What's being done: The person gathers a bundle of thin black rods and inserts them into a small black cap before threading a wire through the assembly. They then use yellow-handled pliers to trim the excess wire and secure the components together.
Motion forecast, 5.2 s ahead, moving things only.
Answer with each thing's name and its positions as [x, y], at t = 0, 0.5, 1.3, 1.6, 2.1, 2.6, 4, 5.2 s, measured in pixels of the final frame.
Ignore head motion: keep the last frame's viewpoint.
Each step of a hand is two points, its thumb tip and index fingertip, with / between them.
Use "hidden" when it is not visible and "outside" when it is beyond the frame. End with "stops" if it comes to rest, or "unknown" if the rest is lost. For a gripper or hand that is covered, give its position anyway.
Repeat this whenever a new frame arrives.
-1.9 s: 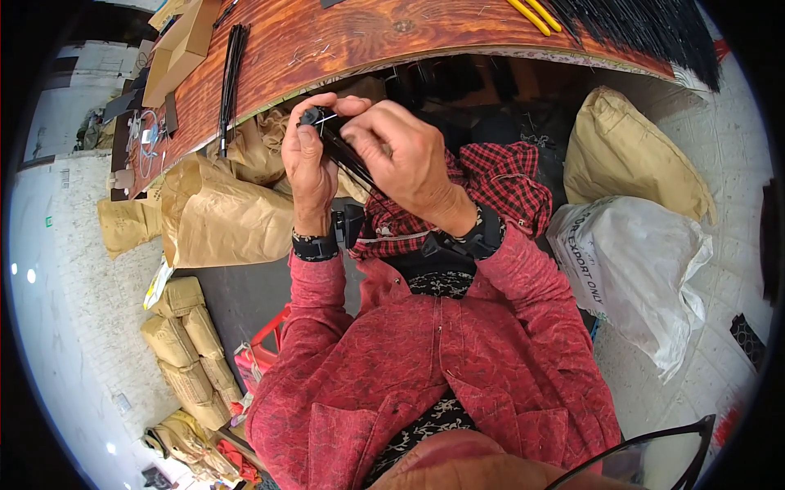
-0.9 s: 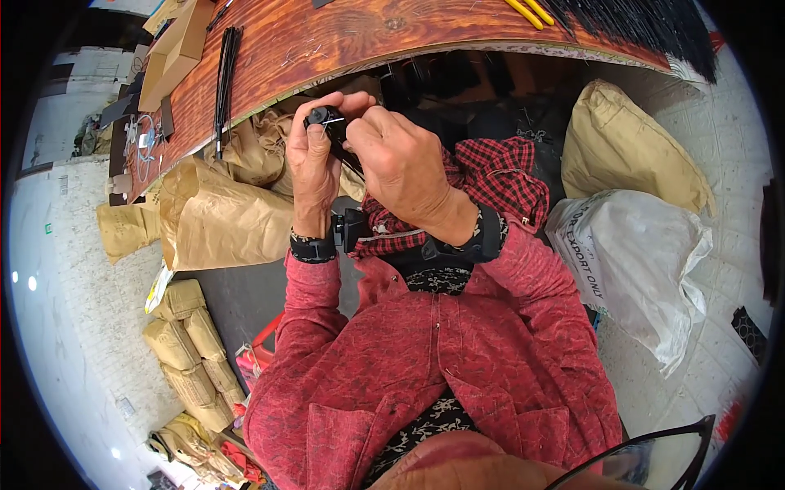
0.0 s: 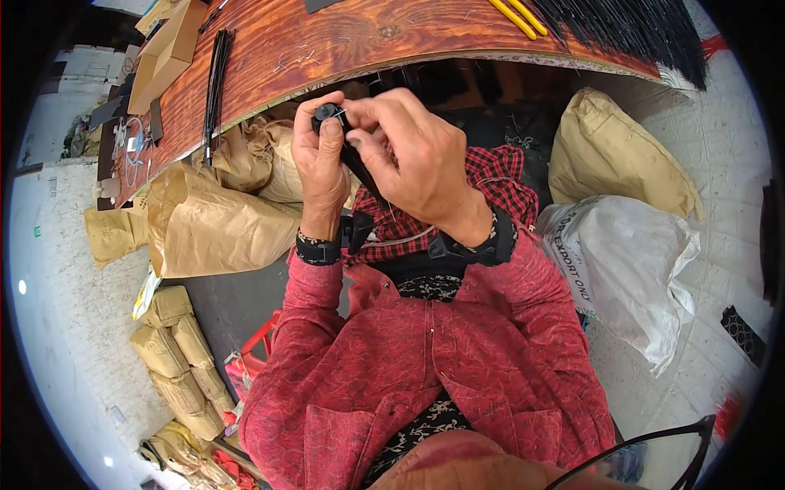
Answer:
black rod bundle with cap: [347, 147] [364, 150] [380, 149] [380, 163] [362, 157] [358, 172] [364, 175] [361, 164]
yellow-handled pliers: [513, 11] [513, 11] [513, 11] outside outside [423, 147] [420, 164] [420, 139]
left hand: [332, 120]/[335, 99] [357, 116]/[350, 98] [378, 113]/[370, 96] [373, 131]/[371, 110] [359, 131]/[364, 106] [353, 149]/[364, 123] [366, 152]/[369, 123] [367, 136]/[365, 103]
right hand: [361, 134]/[365, 117] [376, 114]/[384, 108] [427, 92]/[434, 94] [505, 19]/[516, 14] [507, 1]/[502, 24] [457, 169]/[459, 155] [441, 189]/[446, 184] [448, 160]/[473, 131]

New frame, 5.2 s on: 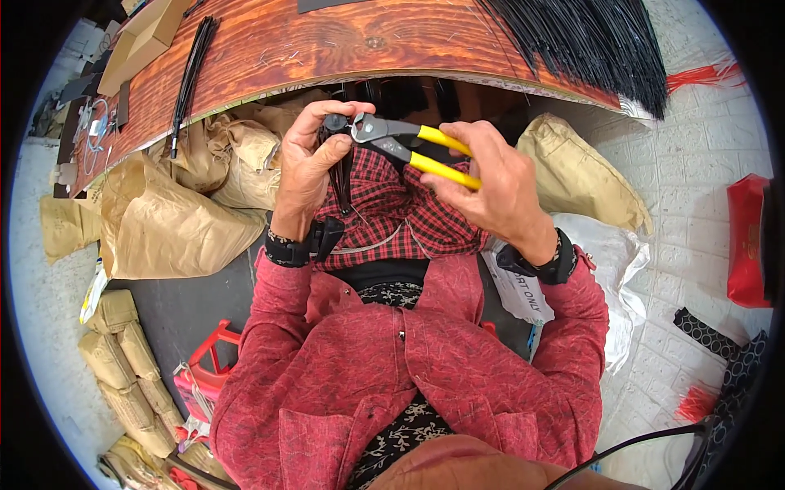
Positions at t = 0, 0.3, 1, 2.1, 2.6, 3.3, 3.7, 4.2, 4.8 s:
black rod bundle with cap: [340, 167] [344, 170] [347, 173] [356, 181] [353, 168] [353, 167] [352, 165] [349, 161] [347, 161]
yellow-handled pliers: [415, 145] [412, 171] [427, 173] [422, 194] [417, 165] [424, 169] [416, 172] [406, 168] [389, 165]
left hand: [351, 139]/[350, 107] [352, 145]/[349, 109] [351, 151]/[352, 114] [360, 155]/[363, 117] [364, 141]/[361, 106] [369, 139]/[366, 102] [362, 138]/[360, 103] [347, 131]/[375, 104] [337, 131]/[351, 103]
right hand: [428, 169]/[450, 144] [435, 181]/[436, 193] [451, 188]/[453, 233] [443, 200]/[442, 259] [426, 195]/[425, 172] [435, 193]/[403, 181] [415, 189]/[394, 190] [399, 180]/[393, 189] [393, 184]/[395, 167]

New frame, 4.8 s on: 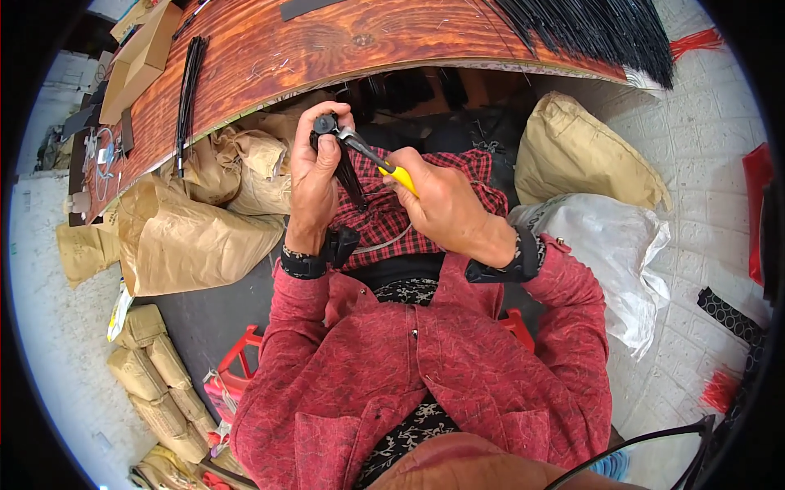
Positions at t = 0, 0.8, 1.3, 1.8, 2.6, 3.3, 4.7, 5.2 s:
black rod bundle with cap: [343, 164] [346, 166] [304, 164] [299, 160] [307, 162] [307, 160] [347, 155] [348, 161]
yellow-handled pliers: [383, 165] [398, 159] [461, 61] [455, 36] [475, 30] [475, 30] [475, 30] [464, 24]
left hand: [329, 136]/[342, 105] [336, 136]/[344, 105] [249, 147]/[274, 102] [247, 146]/[270, 110] [268, 141]/[282, 103] [279, 147]/[286, 108] [342, 115]/[337, 89] [354, 130]/[346, 98]
right hand: [395, 182]/[395, 164] [415, 175]/[413, 153] [464, 82]/[472, 64] [466, 50]/[474, 26] [309, 141]/[316, 130] [313, 149]/[326, 140] [361, 128]/[357, 117] [485, 41]/[494, 26]

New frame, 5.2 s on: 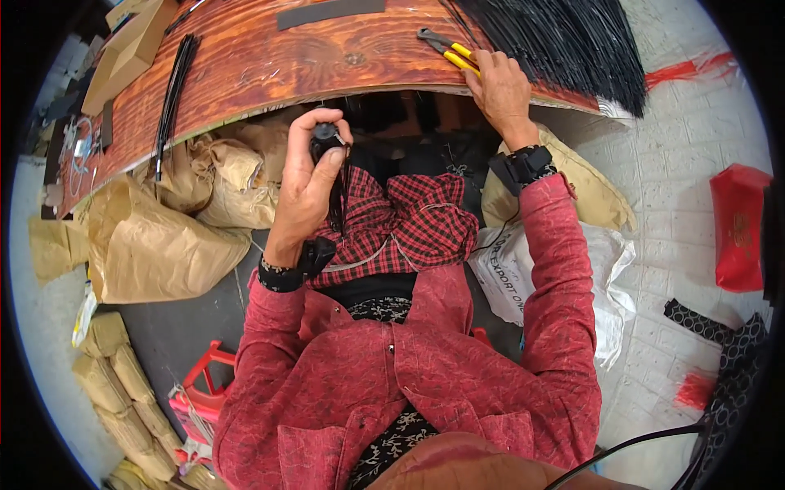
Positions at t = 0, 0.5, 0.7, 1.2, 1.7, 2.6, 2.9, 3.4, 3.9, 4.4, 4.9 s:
yellow-handled pliers: [453, 51] [406, 136] [408, 147] [408, 161] [403, 159] [360, 171] [363, 174] [395, 179] stops
left hand: [344, 149]/[338, 116] [347, 150]/[342, 117] [345, 149]/[339, 117] [348, 148]/[346, 120] [349, 146]/[342, 116] [320, 149]/[323, 114] [320, 152]/[327, 119] [336, 153]/[341, 119] [332, 151]/[335, 117] [335, 156]/[337, 122] [342, 152]/[348, 120]
right hand: [469, 69]/[479, 55] [422, 155]/[420, 169] [420, 180]/[419, 182] [430, 190]/[423, 179] [422, 188]/[420, 176] [364, 192]/[367, 187] [363, 193]/[367, 187] [423, 202]/[425, 223] [422, 211]/[416, 209] [424, 181]/[412, 201] [418, 177]/[403, 200]

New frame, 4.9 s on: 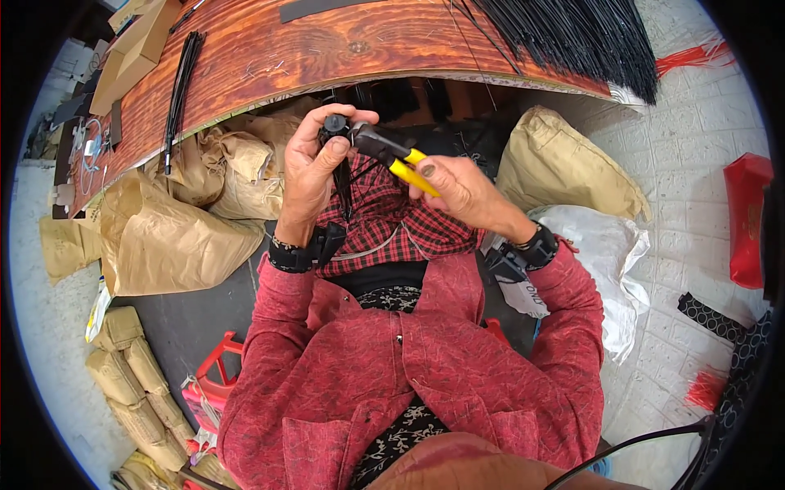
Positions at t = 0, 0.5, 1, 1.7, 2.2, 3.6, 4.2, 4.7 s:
black rod bundle with cap: [341, 170] [349, 172] [358, 139] [351, 164] [345, 165] [409, 199] [368, 146] [350, 152]
yellow-handled pliers: [400, 159] [421, 147] [424, 141] [413, 136] [404, 127] hidden [467, 66] [467, 66]
left hand: [345, 138]/[350, 106] [362, 141]/[367, 115] [385, 138]/[378, 104] [358, 133]/[361, 106] [349, 126]/[354, 101] [328, 183]/[353, 182] [357, 172]/[350, 143] [350, 171]/[337, 145]
right hand: [422, 162]/[409, 186] [446, 157]/[453, 171] [445, 154]/[463, 158] [436, 148]/[447, 161] [426, 135]/[438, 146] [376, 212]/[372, 193] [348, 178]/[364, 163] [340, 186]/[362, 164]

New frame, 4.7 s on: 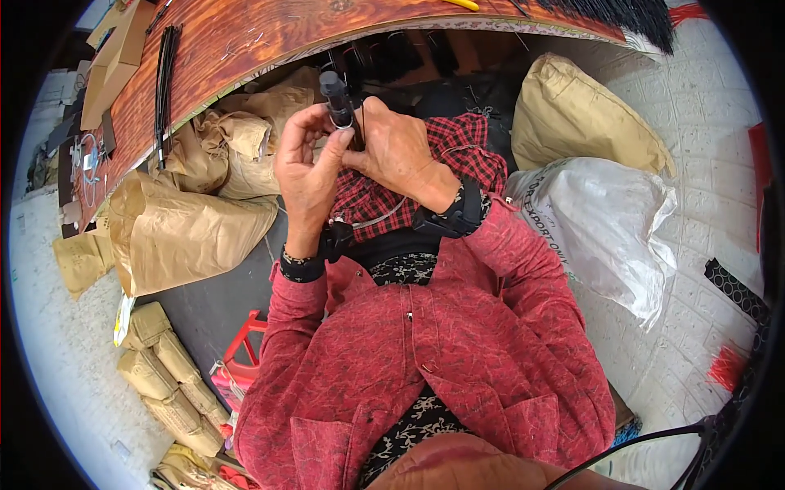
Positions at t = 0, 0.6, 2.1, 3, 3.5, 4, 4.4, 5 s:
black rod bundle with cap: [345, 114] [333, 124] [320, 131] [303, 165] [303, 161] [302, 154] [295, 148] [297, 147]
left hand: [345, 134]/[328, 108] [323, 136]/[309, 107] [309, 129]/[305, 107] unknown
right hand: [339, 151]/[361, 125] [337, 145]/[345, 125] [345, 138]/[347, 127] [337, 162]/[336, 151] [344, 159]/[348, 149] [345, 158]/[347, 146] [336, 157]/[338, 145] [345, 140]/[343, 136]

